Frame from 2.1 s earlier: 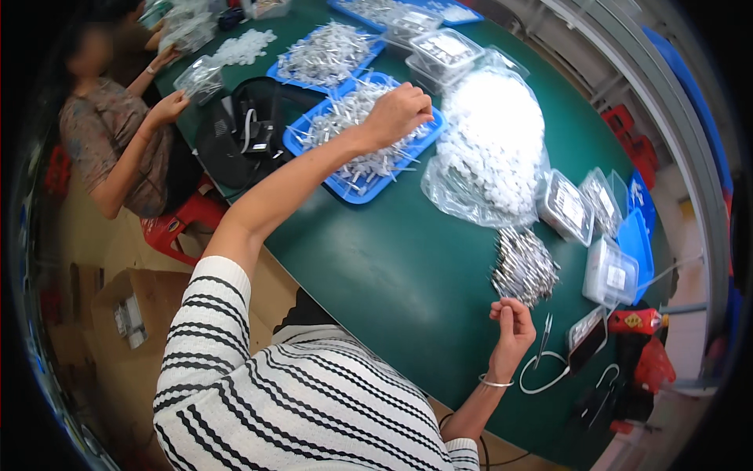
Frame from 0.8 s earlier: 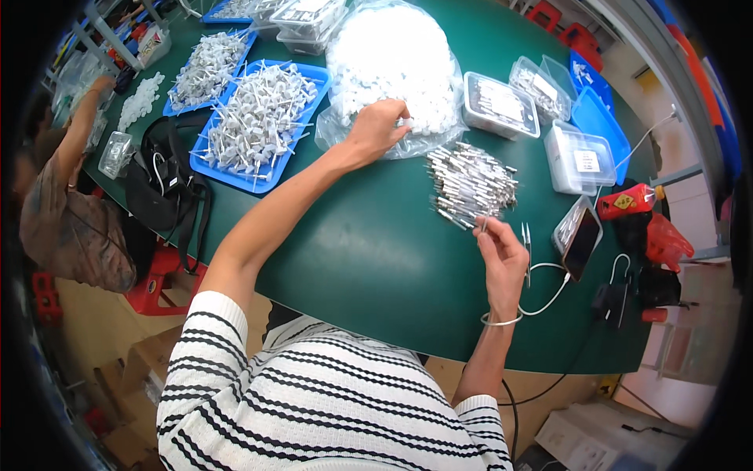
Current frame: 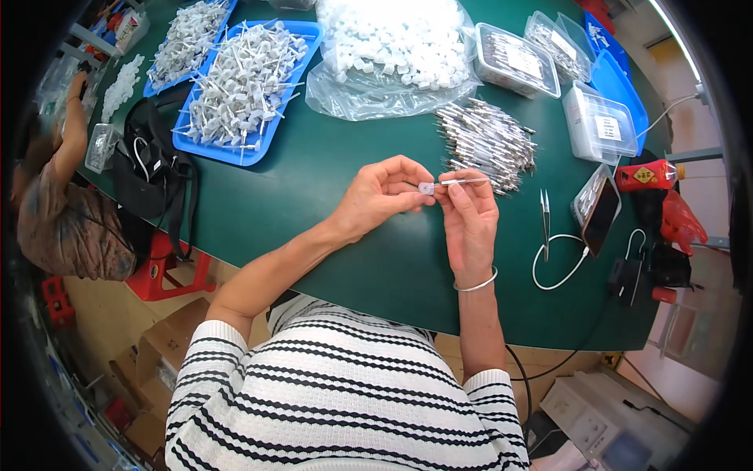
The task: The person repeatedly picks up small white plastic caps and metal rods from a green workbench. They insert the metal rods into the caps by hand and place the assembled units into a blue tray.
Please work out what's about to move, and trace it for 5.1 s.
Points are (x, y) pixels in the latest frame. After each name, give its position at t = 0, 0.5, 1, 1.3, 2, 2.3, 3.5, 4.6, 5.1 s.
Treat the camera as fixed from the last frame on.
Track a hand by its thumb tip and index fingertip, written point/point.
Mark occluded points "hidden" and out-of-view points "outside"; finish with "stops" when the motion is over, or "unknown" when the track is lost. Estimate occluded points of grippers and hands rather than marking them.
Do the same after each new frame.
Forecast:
left hand: (422, 193)/(428, 181) (417, 186)/(426, 181) (419, 189)/(423, 191) (409, 174)/(419, 172) (416, 192)/(427, 176) stops
right hand: (458, 186)/(460, 173) (460, 188)/(460, 178) (447, 193)/(449, 183) (456, 189)/(457, 182) (452, 190)/(458, 186) (448, 191)/(454, 187) (440, 191)/(449, 188) stops

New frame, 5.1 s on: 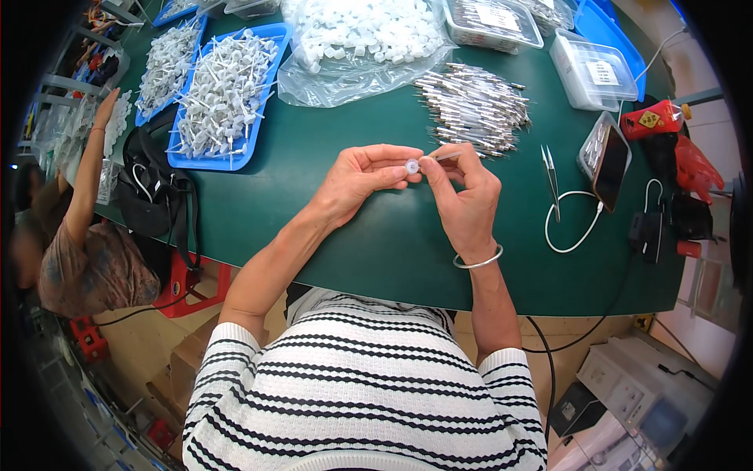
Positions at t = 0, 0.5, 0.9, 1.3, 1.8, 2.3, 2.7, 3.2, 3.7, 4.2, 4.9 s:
thin metal rod with white sleeve: (441, 157) (441, 158) (440, 158) (440, 159) (440, 161) (439, 161) (440, 168) (433, 173) (435, 175) (421, 172) hidden
right hand: (425, 160)/(435, 159) (425, 161)/(435, 160) (425, 164)/(436, 162) (426, 164)/(436, 163) (426, 165)/(436, 164) (423, 166)/(430, 165) (432, 169)/(434, 162) (427, 176)/(428, 170) (425, 179)/(428, 174) (420, 173)/(424, 172) (422, 179)/(414, 173)

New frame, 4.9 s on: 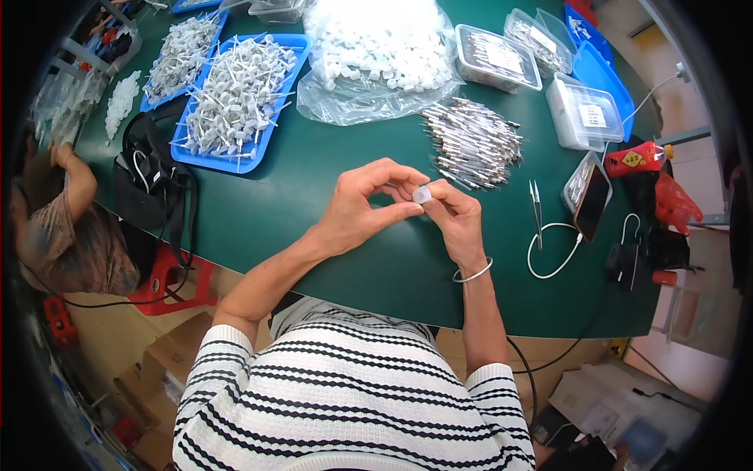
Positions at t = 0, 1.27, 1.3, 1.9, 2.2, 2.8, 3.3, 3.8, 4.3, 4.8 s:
white plastic cap: (421, 195) (403, 228) (402, 228) (405, 227) hidden hidden hidden hidden hidden hidden
thin metal rod with white sleeve: hidden hidden hidden hidden hidden hidden (422, 194) (440, 200) stops
left hand: (414, 206)/(421, 187) (411, 221)/(404, 222) (409, 221)/(401, 223) (409, 219)/(403, 221) (248, 92)/(245, 92) (224, 117)/(222, 110) (405, 179)/(400, 192) (415, 196)/(411, 192) (413, 190)/(417, 193) (412, 198)/(407, 203)
right hand: (423, 202)/(416, 196) (409, 231)/(401, 230) (407, 232)/(399, 231) (413, 228)/(403, 229) (473, 190)/(474, 183) (461, 189)/(465, 189) (431, 204)/(438, 197) (435, 201)/(428, 185) (430, 203)/(429, 192) (425, 206)/(424, 195)

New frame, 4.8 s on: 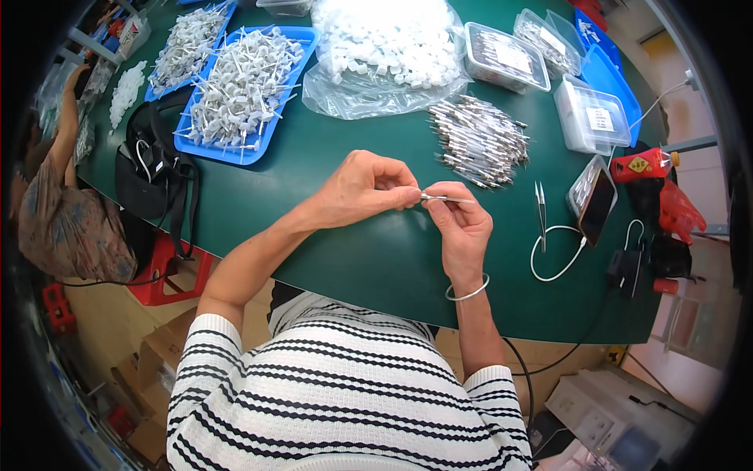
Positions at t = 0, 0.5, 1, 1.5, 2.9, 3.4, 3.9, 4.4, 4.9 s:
thin metal rod with white sleeve: (446, 199) (446, 199) (445, 202) (447, 205) (467, 194) (469, 187) (463, 187) (458, 190) (453, 189)
white plastic cap: hidden hidden hidden hidden (429, 194) (419, 175) (421, 183) stops
left hand: (416, 195)/(410, 199) (414, 208)/(416, 197) (415, 198)/(415, 195) (413, 195)/(416, 192) (424, 190)/(430, 184) (408, 169)/(420, 164) (411, 174)/(419, 172) stops
right hand: (429, 204)/(428, 192) (434, 202)/(432, 193) (431, 204)/(431, 192) (433, 207)/(437, 192) (461, 194)/(450, 184) (462, 184)/(458, 178) (451, 185)/(451, 181) (445, 188)/(449, 183) (440, 188)/(442, 185)

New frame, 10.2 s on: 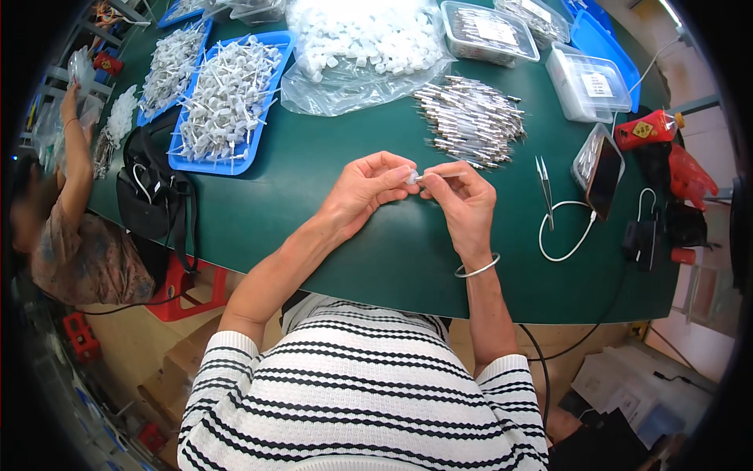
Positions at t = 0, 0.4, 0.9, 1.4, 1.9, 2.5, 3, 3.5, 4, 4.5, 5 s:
thin metal rod with white sleeve: (440, 177) (443, 177) (445, 179) (423, 176) (397, 175) hidden hidden hidden hidden hidden hidden
white plastic cap: (412, 178) (414, 179) (425, 183) (404, 175) (385, 167) (388, 164) (393, 167) (394, 169) (392, 164) (391, 166) (424, 173)
left hand: (404, 169)/(412, 167) (405, 175)/(416, 170) (414, 179)/(424, 175) (402, 174)/(413, 166) (382, 169)/(382, 155) (383, 167)/(383, 161) (386, 171)/(389, 165) (389, 174)/(393, 169) (387, 168)/(393, 159) (384, 170)/(389, 163) (414, 181)/(418, 176)
right hand: (428, 177)/(427, 174) (430, 177)/(429, 174) (436, 179)/(436, 185) (420, 179)/(419, 177) (401, 177)/(408, 183) (399, 179)/(400, 181) (404, 182)/(406, 183) (405, 182)/(409, 189) (401, 178)/(404, 181) (397, 181)/(399, 182) (428, 180)/(428, 186)

